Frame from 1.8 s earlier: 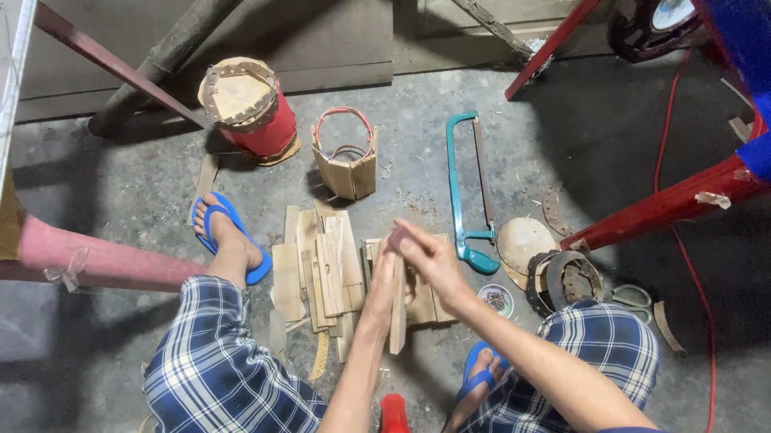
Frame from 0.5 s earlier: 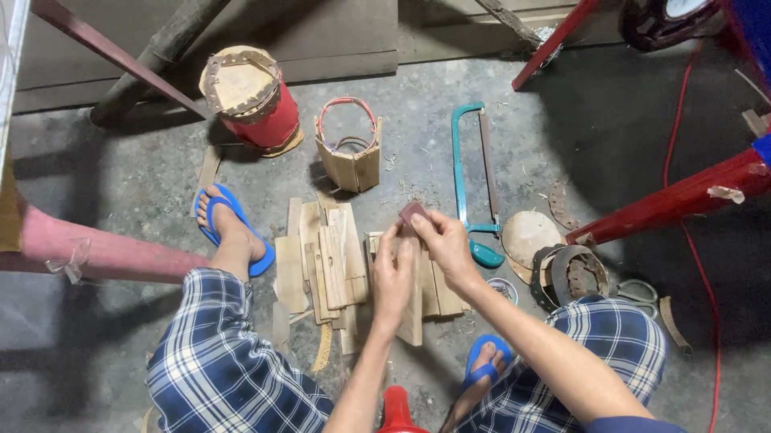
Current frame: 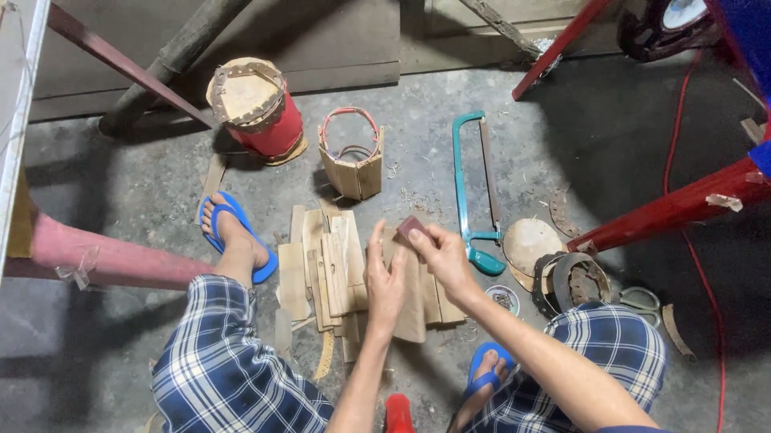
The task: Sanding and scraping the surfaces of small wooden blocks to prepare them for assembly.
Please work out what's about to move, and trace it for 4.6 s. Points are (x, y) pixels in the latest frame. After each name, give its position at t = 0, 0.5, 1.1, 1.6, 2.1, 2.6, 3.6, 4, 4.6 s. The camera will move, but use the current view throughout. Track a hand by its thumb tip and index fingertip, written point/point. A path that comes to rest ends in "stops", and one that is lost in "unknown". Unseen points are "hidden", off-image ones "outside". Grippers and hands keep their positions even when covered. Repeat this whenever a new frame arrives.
folded maroon sandpaper: (410, 227) (431, 215) (418, 222) (423, 219) (422, 213) (416, 223) (415, 222) (413, 216) (427, 202)
right hand: (411, 231)/(410, 243) (432, 219)/(429, 228) (419, 226)/(418, 235) (424, 222)/(425, 237) (425, 217)/(426, 232) (415, 225)/(419, 241) (416, 226)/(416, 238) (414, 221)/(418, 235) (430, 206)/(432, 224)

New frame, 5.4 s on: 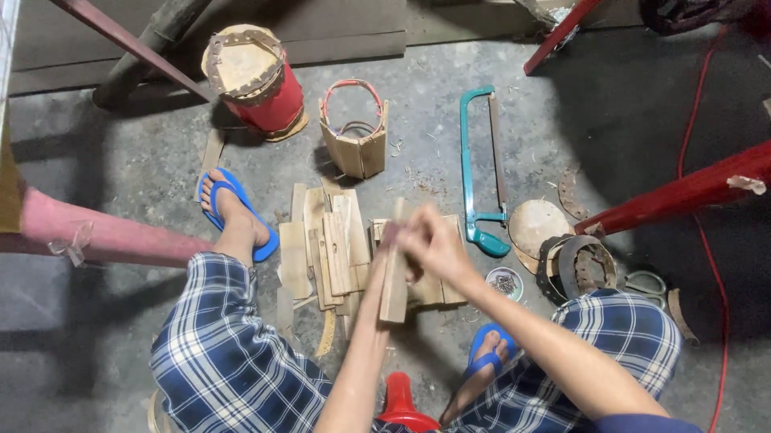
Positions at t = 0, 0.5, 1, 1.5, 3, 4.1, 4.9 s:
flat wooden slat: (395, 262) (402, 267) (395, 253) (411, 265) (412, 273) (420, 281) (395, 264)
folded maroon sandpaper: (392, 235) (424, 193) (422, 203) (424, 203) (427, 198) (437, 191) (440, 206)
left hand: (396, 227)/(414, 228) (391, 226)/(427, 234) (369, 220)/(401, 217) (412, 234)/(386, 192) (410, 234)/(400, 200) (426, 247)/(423, 207) (403, 238)/(423, 222)
right hand: (402, 230)/(409, 226) (430, 195)/(439, 187) (431, 205)/(434, 197) (428, 204)/(426, 188) (433, 200)/(425, 184) (446, 193)/(443, 179) (446, 205)/(441, 197)

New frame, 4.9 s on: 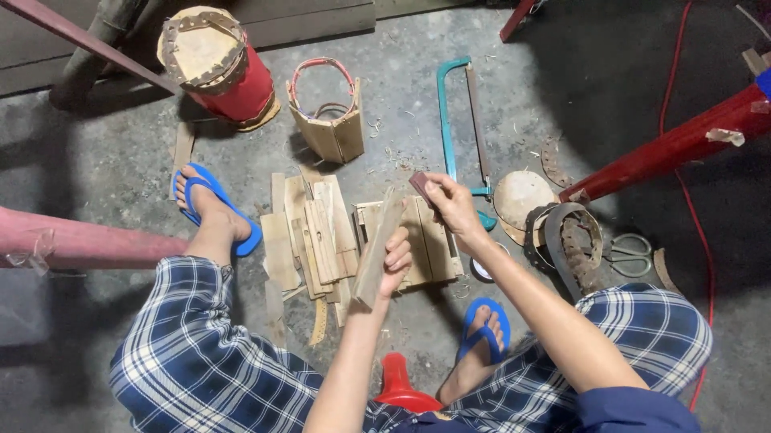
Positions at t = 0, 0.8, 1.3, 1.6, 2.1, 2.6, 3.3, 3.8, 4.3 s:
flat wooden slat: (378, 249) (381, 243) (395, 232) (396, 239) (382, 235) (378, 222) (369, 206) stops
folded maroon sandpaper: (422, 185) (439, 232) stops
curved sickle knife: (557, 248) (557, 248) (560, 249) (527, 215) (433, 215) (420, 210) (388, 206) stops
left hand: (385, 221)/(404, 203) (378, 217)/(385, 227) (402, 218)/(372, 191) (394, 229)/(371, 205) (385, 233)/(369, 217) (387, 230)/(384, 214) (368, 204)/(367, 205) (380, 203)/(382, 198) (368, 207)/(367, 205)
right hand: (428, 184)/(423, 176) (569, 252)/(601, 243) (569, 296)/(601, 287) (538, 261)/(548, 250) (461, 257)/(465, 258) (440, 251)/(443, 253) (413, 245)/(415, 246) (414, 245)/(417, 239) (411, 246)/(416, 226)

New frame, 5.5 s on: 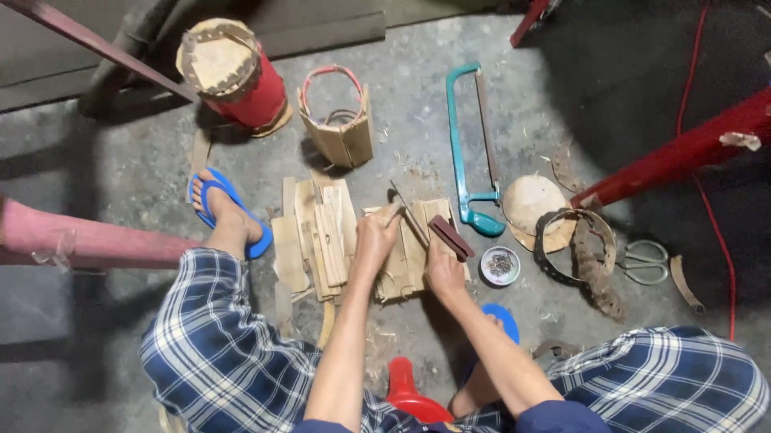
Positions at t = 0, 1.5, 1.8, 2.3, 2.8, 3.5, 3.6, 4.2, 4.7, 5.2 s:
flat wooden slat: (387, 216) (380, 224) (390, 227) (387, 220) (384, 222) (386, 220) (385, 218) (377, 222) (363, 207) (364, 208)
curved sickle knife: (410, 213) (402, 212) (408, 215) (406, 214) (403, 216) (406, 217) (405, 221) (408, 214) (411, 225) (418, 233)
left hand: (400, 216)/(404, 204) (393, 223)/(393, 213) (408, 227)/(406, 220) (398, 222)/(401, 209) (393, 224)/(396, 208) (399, 224)/(400, 209) (397, 223)/(398, 214) (379, 224)/(373, 227) (346, 223)/(350, 214) (341, 222)/(346, 214)
right hand: (435, 260)/(434, 236) (426, 261)/(428, 245) (430, 257)/(435, 252) (426, 260)/(432, 240) (424, 259)/(428, 247) (428, 267)/(431, 244) (431, 267)/(432, 246) (430, 254)/(432, 242) (441, 268)/(440, 236) (440, 264)/(445, 257)

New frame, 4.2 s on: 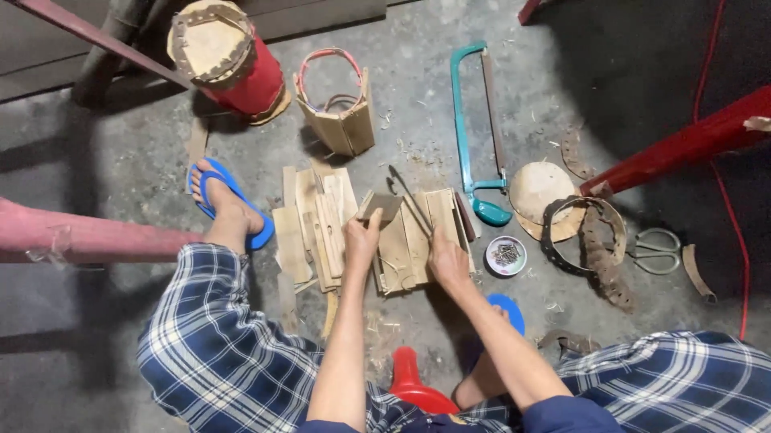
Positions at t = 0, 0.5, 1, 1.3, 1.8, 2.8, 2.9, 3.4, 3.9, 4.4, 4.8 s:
flat wooden slat: (379, 209) (364, 195) (366, 196) (357, 194) (371, 212) (386, 208) (385, 206) (384, 209) stops
curved sickle knife: (411, 201) (414, 212) (421, 220) (416, 216) (423, 217) (414, 205) (404, 193) (402, 193) (416, 200) (421, 193) (407, 194)
left hand: (381, 212)/(375, 215) (347, 212)/(351, 203) (342, 212)/(347, 203) (342, 206)/(344, 201) (369, 214)/(373, 217) (387, 214)/(383, 222) (387, 213)/(384, 219) (397, 210)/(392, 215) (394, 216)/(388, 218) (395, 214)/(389, 216) (397, 214)/(387, 205)
right hand: (434, 242)/(437, 228) (445, 255)/(444, 223) (444, 251)/(449, 244) (444, 254)/(449, 245) (455, 273)/(463, 266) (446, 263)/(437, 240) (441, 256)/(430, 233) (439, 253)/(426, 229) (448, 255)/(436, 231) (451, 250)/(441, 224) (441, 252)/(430, 227)

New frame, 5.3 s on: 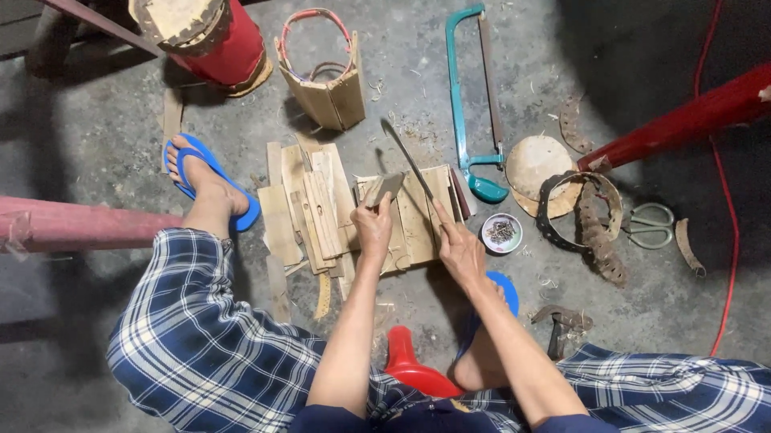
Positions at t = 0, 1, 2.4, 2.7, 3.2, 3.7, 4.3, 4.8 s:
curved sickle knife: (410, 161) (393, 166) (414, 176) (403, 181) (411, 178) (402, 175) (410, 174) (399, 166)
right hand: (444, 230)/(435, 202) (432, 231)/(420, 207) (446, 236)/(435, 210) (435, 238)/(423, 215) (445, 237)/(434, 212) (437, 235)/(425, 211) (444, 236)/(432, 211) (436, 231)/(424, 206)

